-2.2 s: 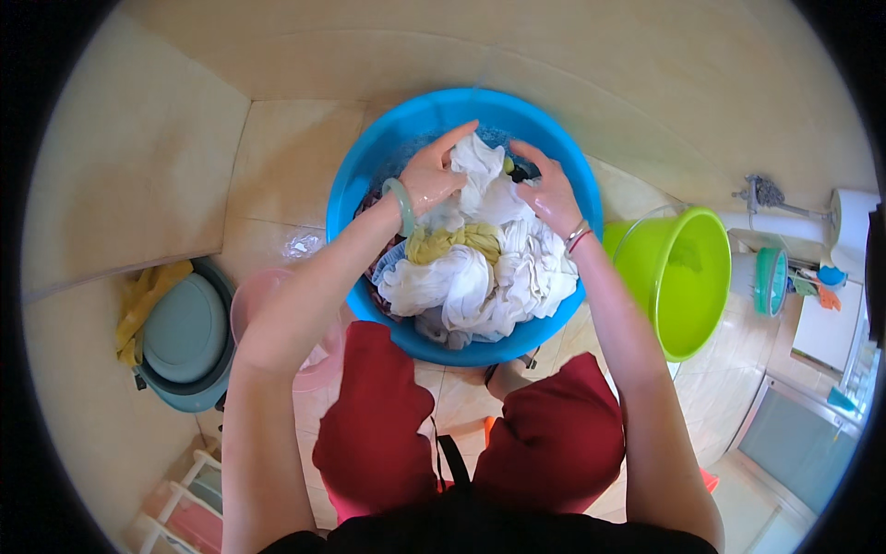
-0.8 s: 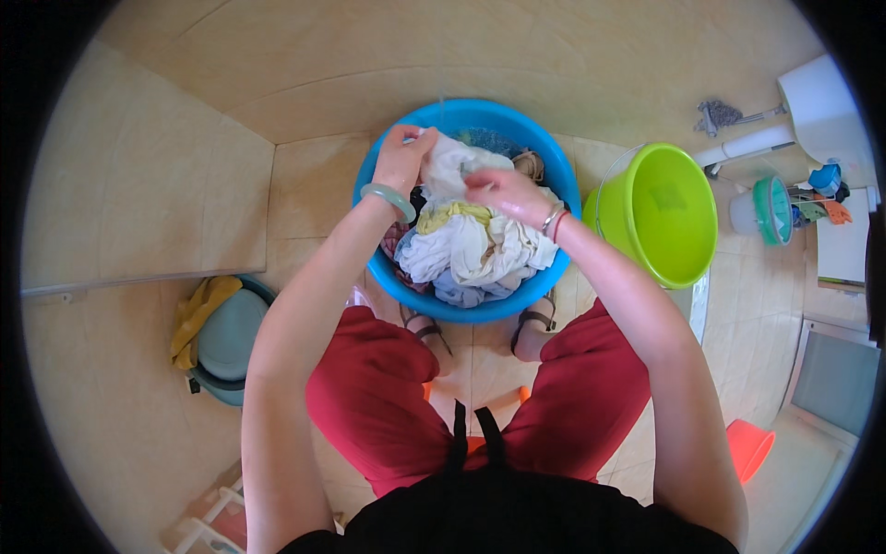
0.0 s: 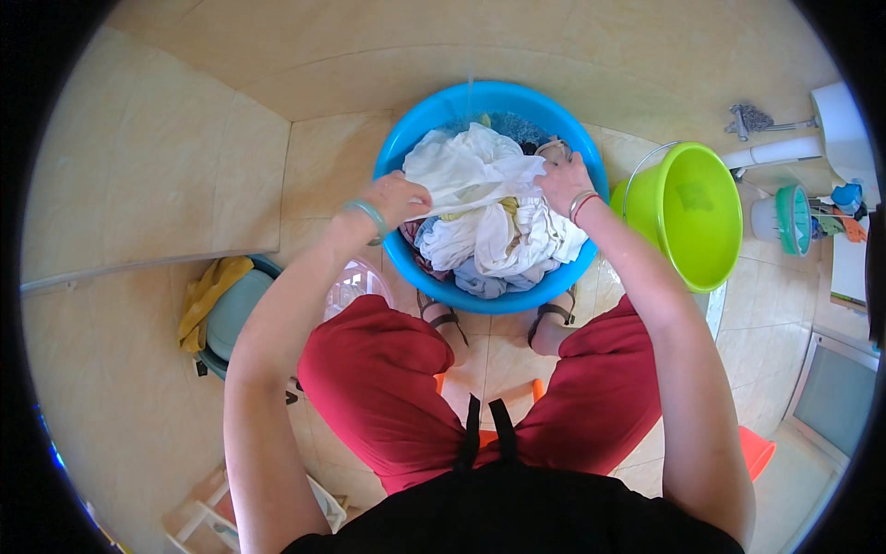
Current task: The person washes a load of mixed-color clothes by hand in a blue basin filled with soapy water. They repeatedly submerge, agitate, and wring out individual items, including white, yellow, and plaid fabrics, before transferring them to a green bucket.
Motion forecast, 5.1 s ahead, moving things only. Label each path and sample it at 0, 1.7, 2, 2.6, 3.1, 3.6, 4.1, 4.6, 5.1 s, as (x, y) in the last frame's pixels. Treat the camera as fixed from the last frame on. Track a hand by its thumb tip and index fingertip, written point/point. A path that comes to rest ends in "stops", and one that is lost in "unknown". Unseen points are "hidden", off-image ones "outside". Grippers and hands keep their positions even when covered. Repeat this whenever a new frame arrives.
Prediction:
small white garment: (471, 169) (476, 143) (480, 150) (480, 161) (479, 132) (476, 63) (477, 147) (480, 161) (478, 158)
left hand: (419, 208)/(425, 199) (466, 171)/(480, 145) (471, 175)/(480, 155) (472, 164)/(474, 145) (451, 121)/(453, 117) (428, 8)/(432, 12) (472, 158)/(475, 145) (470, 169)/(473, 148) (465, 154)/(464, 149)
right hand: (550, 184)/(542, 183) (491, 169)/(483, 144) (487, 166)/(483, 147) (500, 167)/(500, 159) (505, 109)/(504, 108) (586, 3)/outside (481, 154)/(477, 135) (485, 163)/(481, 146) (483, 149)/(488, 138)

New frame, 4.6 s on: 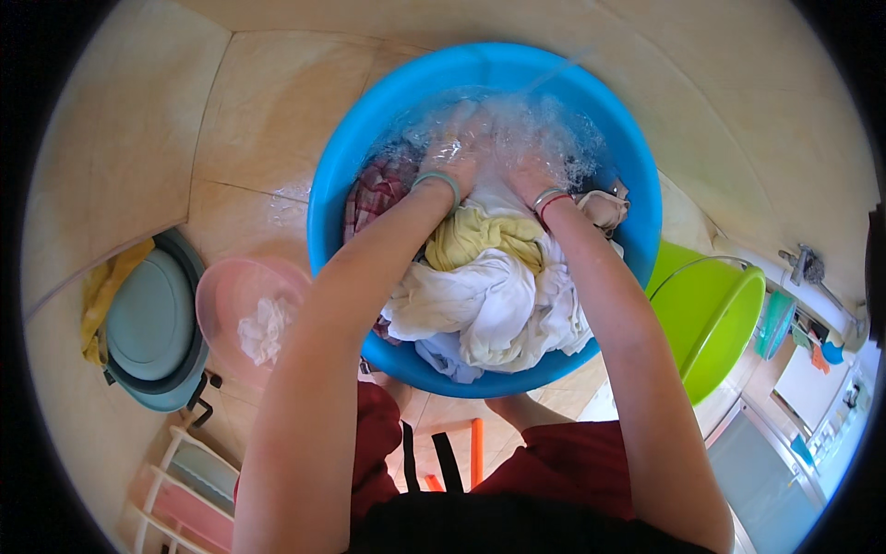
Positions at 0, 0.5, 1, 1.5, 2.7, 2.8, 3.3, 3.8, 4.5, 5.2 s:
small white garment: (496, 150) (499, 152) (692, 156) (558, 203) (588, 249) (570, 242) (551, 209) (549, 260) (672, 413) (655, 345)
left hand: (479, 157)/(492, 127) (483, 140)/(481, 129) (786, 62)/(732, 51) (507, 147)/(511, 152) (557, 247)/(612, 240) (548, 261)/(602, 264) (554, 275)/(534, 166) (567, 257)/(585, 260) (702, 399)/(694, 443) (616, 388)/(607, 307)
right hand: (502, 154)/(503, 126) (514, 145)/(524, 127) (741, 128)/(725, 94) (604, 284)/(612, 263) (676, 237)/(600, 175) (664, 185)/(588, 136) (547, 145)/(558, 128) (643, 161)/(614, 129) (793, 330)/(793, 274) (794, 270)/(729, 295)

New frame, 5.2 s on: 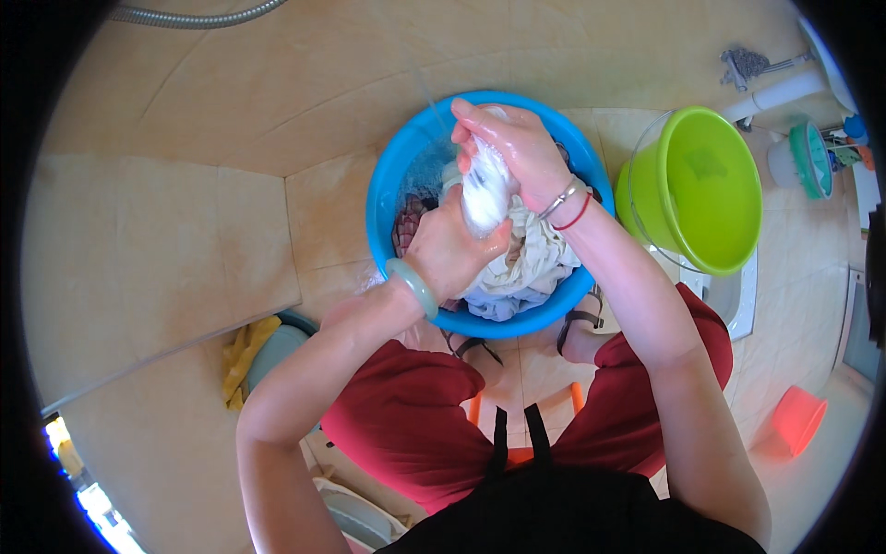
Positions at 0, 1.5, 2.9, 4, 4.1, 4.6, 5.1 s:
small white garment: (486, 187) (469, 178) (710, 196) (677, 196) (677, 196) (677, 196) hidden
white and yellow shirt: (458, 237) (458, 237) (458, 237) (484, 231) (475, 239) (474, 177) (474, 116)
left hand: (506, 226)/(479, 194) (459, 176)/(482, 169) (669, 192)/(662, 181) (474, 266)/(481, 214) (469, 265)/(466, 224) (461, 158)/(439, 129) (369, 145)/(356, 131)
right hand: (460, 105)/(462, 139) (496, 236)/(500, 203) (747, 232)/(736, 220) (520, 237)/(518, 206) (506, 252)/(500, 207) (522, 235)/(524, 185) (529, 80)/(525, 50)

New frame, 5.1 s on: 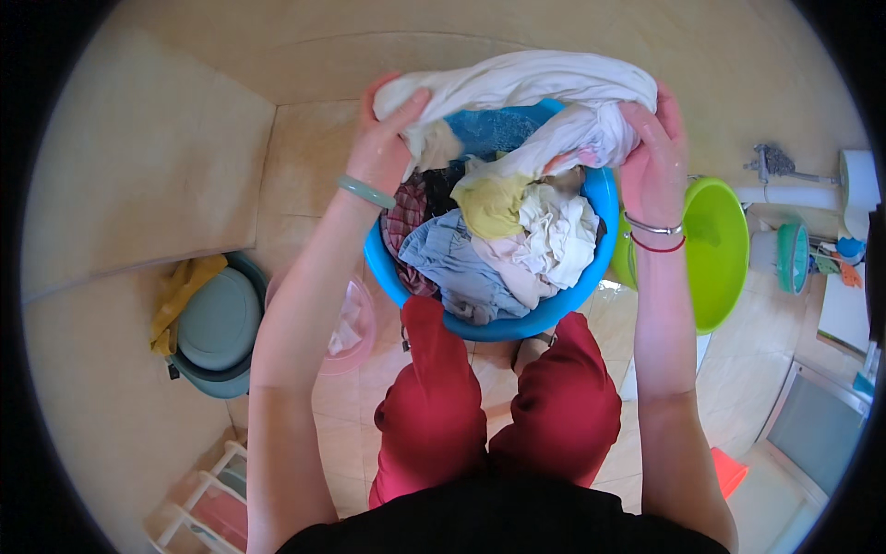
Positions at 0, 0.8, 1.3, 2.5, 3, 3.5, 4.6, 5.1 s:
white and yellow shirt: (533, 111) (466, 165) (494, 159) (504, 113) (462, 147) (481, 157) (468, 165) (468, 163)
left hand: (419, 95)/(402, 76) (465, 179)/(464, 160) (498, 145)/(497, 135) (468, 122)/(490, 116) (481, 168)/(480, 137) (477, 162)/(468, 146) (487, 143)/(516, 145) (474, 141)/(487, 141)
right hand: (631, 105)/(633, 76) (476, 171)/(476, 148) (510, 154)/(520, 151) (540, 88)/(549, 64) (497, 183)/(493, 143) (509, 171)/(508, 157) (446, 240)/(423, 204) (464, 186)/(467, 177)

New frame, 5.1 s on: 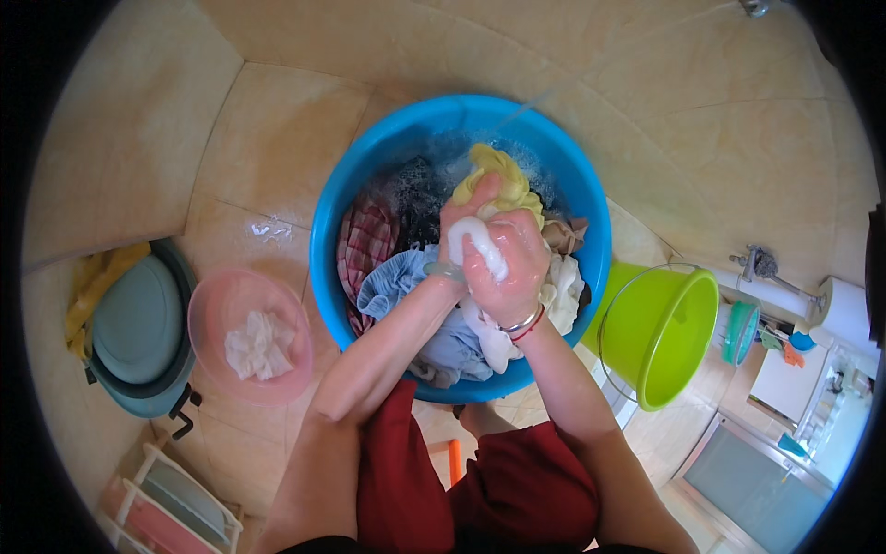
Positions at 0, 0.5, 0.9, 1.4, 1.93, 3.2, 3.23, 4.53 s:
white and yellow shirt: (491, 222) (489, 193) (474, 186) (485, 186) (460, 241) (450, 173) (449, 170) (480, 177)
left hand: (486, 177)/(500, 181) (470, 222)/(460, 186) (463, 202)/(462, 172) (452, 162)/(447, 160) (452, 178)/(479, 181) (448, 218)/(448, 175) (449, 220)/(452, 177) (457, 200)/(426, 174)
right hand: (470, 241)/(478, 232) (539, 175)/(547, 157) (475, 200)/(489, 178) (510, 198)/(511, 184) (415, 313)/(420, 282) (488, 214)/(479, 179) (486, 213)/(476, 179) (515, 197)/(517, 167)

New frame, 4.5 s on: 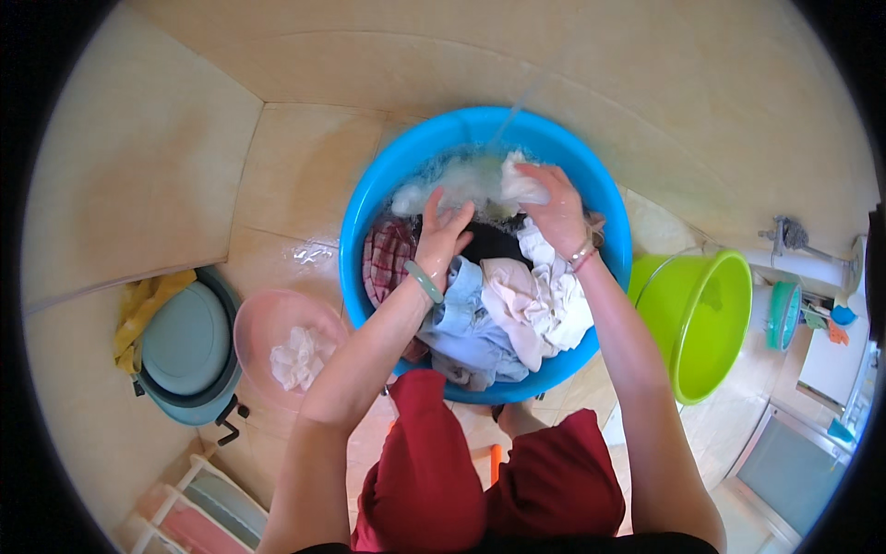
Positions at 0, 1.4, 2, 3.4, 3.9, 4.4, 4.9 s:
white and yellow shirt: (485, 183) (536, 253) (546, 279) (561, 271) (555, 275) (545, 309) (577, 342)
left hand: (465, 208)/(436, 187) (484, 246)/(524, 242) (526, 277)/(543, 261) (583, 328)/(551, 265) (569, 324)/(539, 275) (564, 293)/(560, 273) (569, 288)/(615, 302)
right hand: (521, 197)/(517, 168) (544, 207)/(506, 184) (573, 209)/(526, 196) (541, 232)/(553, 197) (526, 244)/(531, 234) (569, 221)/(542, 224) (646, 200)/(581, 157)

